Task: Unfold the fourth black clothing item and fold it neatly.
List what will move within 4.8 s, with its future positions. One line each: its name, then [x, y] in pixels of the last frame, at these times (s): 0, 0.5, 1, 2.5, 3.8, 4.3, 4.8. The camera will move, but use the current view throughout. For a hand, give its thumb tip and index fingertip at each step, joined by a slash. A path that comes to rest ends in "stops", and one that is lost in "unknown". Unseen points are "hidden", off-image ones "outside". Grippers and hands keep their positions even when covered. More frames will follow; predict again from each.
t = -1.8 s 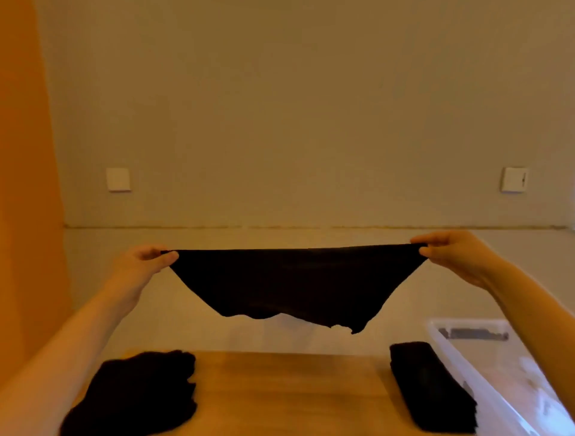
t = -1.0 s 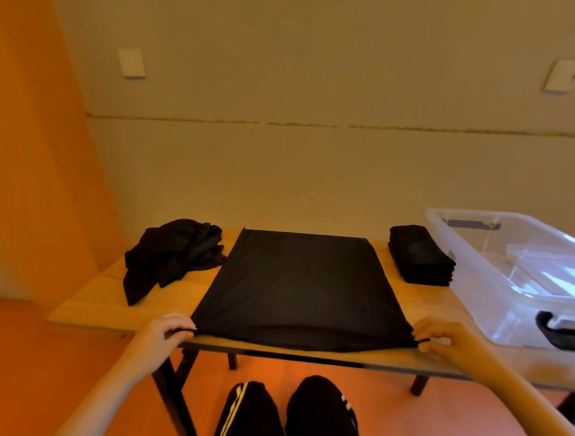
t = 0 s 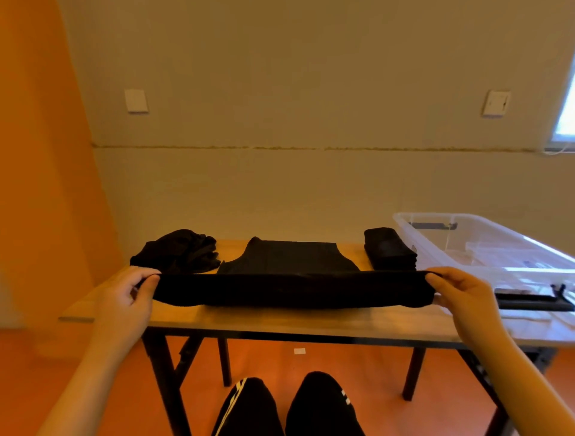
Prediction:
black sleeveless shirt: [292, 280] [299, 288] [290, 260] [294, 267] [296, 264] [291, 253] [285, 293]
left hand: [156, 273]/[169, 273] [176, 251]/[188, 253] [227, 212]/[225, 216] [223, 305]/[220, 286] [197, 241]/[205, 248] [203, 174]/[209, 182] [228, 231]/[223, 227]
right hand: [445, 284]/[423, 266] [414, 237]/[407, 241] [351, 210]/[351, 211] [366, 303]/[361, 286] [390, 240]/[381, 236] [376, 179]/[364, 180] [342, 239]/[338, 236]

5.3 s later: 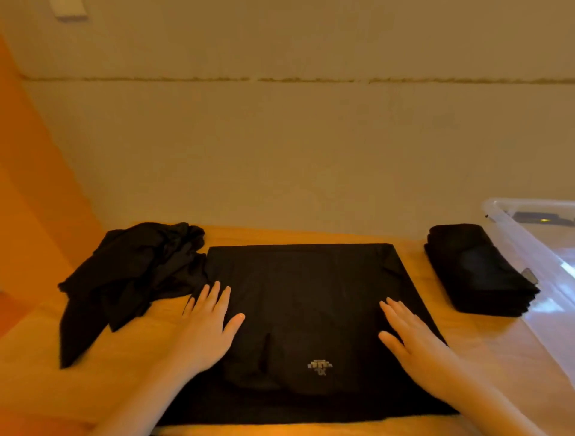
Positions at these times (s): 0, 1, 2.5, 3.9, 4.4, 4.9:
black sleeveless shirt: [307, 331] [330, 355] [322, 378] [320, 381] [323, 347] [315, 310]
left hand: [240, 307]/[226, 278] outside/[211, 353] [148, 432]/outside [166, 399]/[175, 406] [176, 315]/[192, 321] [220, 273]/[211, 262]
right hand: [368, 324]/[379, 289] [510, 430]/[477, 409] outside outside/[440, 429] [470, 342]/[457, 350] [400, 289]/[412, 260]

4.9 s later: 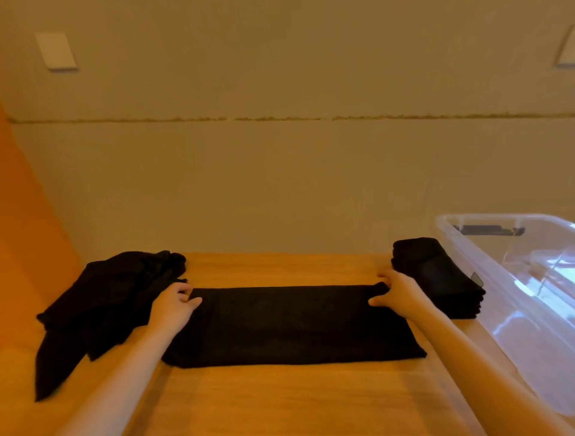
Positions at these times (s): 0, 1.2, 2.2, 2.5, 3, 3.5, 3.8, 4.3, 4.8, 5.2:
black sleeveless shirt: [292, 325] [297, 318] [316, 340] [316, 342] [314, 372] [322, 411] [312, 361] [307, 346] [308, 341] [309, 338]
left hand: [200, 296]/[191, 286] [259, 303]/[243, 283] [359, 364]/[347, 321] outside outside [286, 404]/[294, 409] [266, 290]/[274, 294] [270, 286]/[270, 281] [260, 282]/[260, 276] [258, 283]/[257, 276]
right hand: [369, 300]/[378, 272] [359, 301]/[368, 280] [426, 394]/[392, 331] outside/[368, 379] outside [378, 397]/[374, 419] [337, 292]/[338, 300] [322, 291]/[318, 278] [324, 280]/[318, 271] [322, 279]/[325, 275]

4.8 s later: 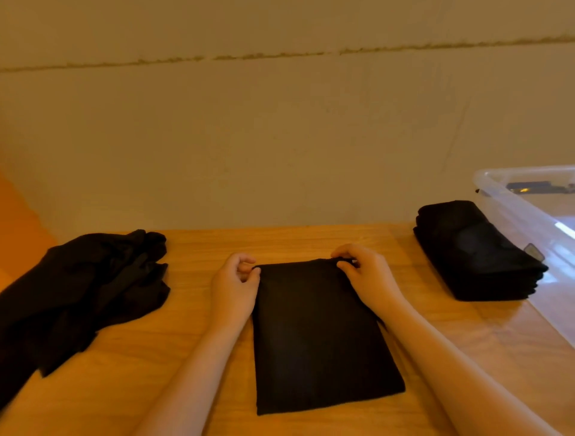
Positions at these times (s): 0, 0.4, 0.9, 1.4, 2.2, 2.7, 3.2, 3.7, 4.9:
black sleeveless shirt: [319, 334] [320, 331] [319, 338] [317, 369] [319, 392] [311, 358] [317, 360] [314, 360] [477, 358]
left hand: [257, 264]/[256, 257] [254, 265]/[252, 257] [272, 333]/[245, 295] [300, 414]/[299, 352] [290, 360]/[280, 347] [256, 326]/[240, 308] [259, 323]/[243, 297] [292, 338]/[259, 302] [368, 370]/[337, 316]
right hand: [337, 259]/[328, 248] [333, 257]/[336, 251] [353, 292]/[348, 268] [375, 403]/[353, 382] [359, 330]/[343, 325] [352, 307]/[359, 321] [372, 310]/[372, 307] [337, 373]/[335, 296] [443, 365]/[438, 316]

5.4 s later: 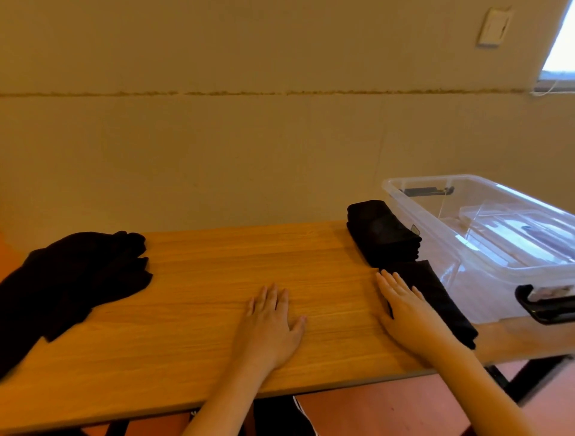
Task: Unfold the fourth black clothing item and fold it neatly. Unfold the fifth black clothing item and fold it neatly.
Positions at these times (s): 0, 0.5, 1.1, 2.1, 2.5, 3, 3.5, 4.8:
black sleeveless shirt: [427, 297] [427, 294] [382, 270] [382, 270] [382, 270] [382, 270] [382, 270] hidden
black sheer garment: [63, 281] [63, 281] [63, 281] [86, 277] [79, 281] [69, 277] [73, 259] [251, 150]
left hand: [304, 310]/[284, 279] [304, 310]/[284, 280] [302, 303]/[279, 275] [92, 245]/[85, 248] [58, 265]/[55, 264] [58, 173]/[68, 180] [58, 131]/[68, 161] outside
right hand: [376, 299]/[381, 262] [389, 316]/[407, 291] [312, 288]/[328, 255] [209, 278]/[223, 256] [209, 278]/[224, 260] [197, 270]/[199, 261] [178, 178]/[163, 183] outside

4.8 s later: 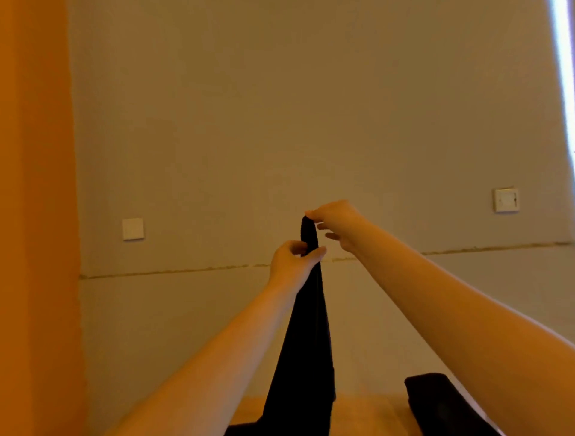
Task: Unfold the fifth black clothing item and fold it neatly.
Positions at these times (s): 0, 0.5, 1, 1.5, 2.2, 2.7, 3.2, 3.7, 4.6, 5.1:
black sheer garment: [304, 351] [293, 347] [292, 331] [319, 335] [325, 267] [316, 238] [336, 324] [317, 311] [303, 314] [308, 276]
left hand: [324, 244]/[313, 245] [298, 222]/[298, 231] [241, 207]/[251, 224] [268, 187]/[269, 197] [249, 195]/[250, 204] [223, 181]/[227, 181] [215, 260]/[216, 259] [205, 256]/[217, 257] [194, 263]/[181, 270] [208, 196]/[204, 207]
right hand: [305, 212]/[308, 219] [282, 278]/[283, 279] [312, 236]/[326, 252] [331, 258]/[329, 257] [389, 234]/[393, 240] [395, 168]/[392, 174] [415, 242]/[411, 244] [398, 231]/[388, 228] [385, 241]/[402, 242] [393, 197]/[391, 194]

